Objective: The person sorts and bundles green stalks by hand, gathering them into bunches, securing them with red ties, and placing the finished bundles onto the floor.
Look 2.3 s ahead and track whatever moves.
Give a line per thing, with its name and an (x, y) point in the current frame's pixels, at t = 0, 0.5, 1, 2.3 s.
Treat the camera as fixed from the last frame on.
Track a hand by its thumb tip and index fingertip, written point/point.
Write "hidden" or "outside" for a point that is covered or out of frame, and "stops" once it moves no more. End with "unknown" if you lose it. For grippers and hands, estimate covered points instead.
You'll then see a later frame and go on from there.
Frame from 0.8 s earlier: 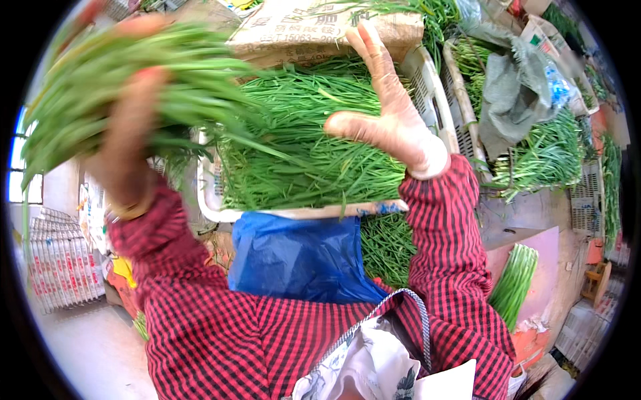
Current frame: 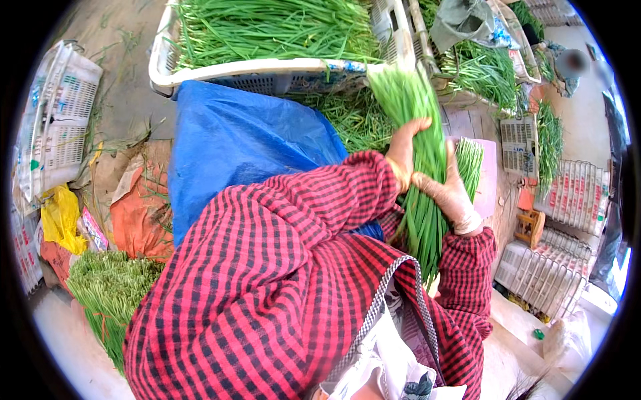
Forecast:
bunch of loose green stalks: (421, 155) (394, 165) (392, 166) (412, 129)
left hand: (424, 119)/(438, 127) (400, 150)/(414, 164) (445, 194)/(450, 200) (395, 175)/(397, 163)
right hand: (418, 178)/(443, 141) (377, 158)/(395, 159) (406, 194)/(410, 187) (409, 162)/(388, 143)

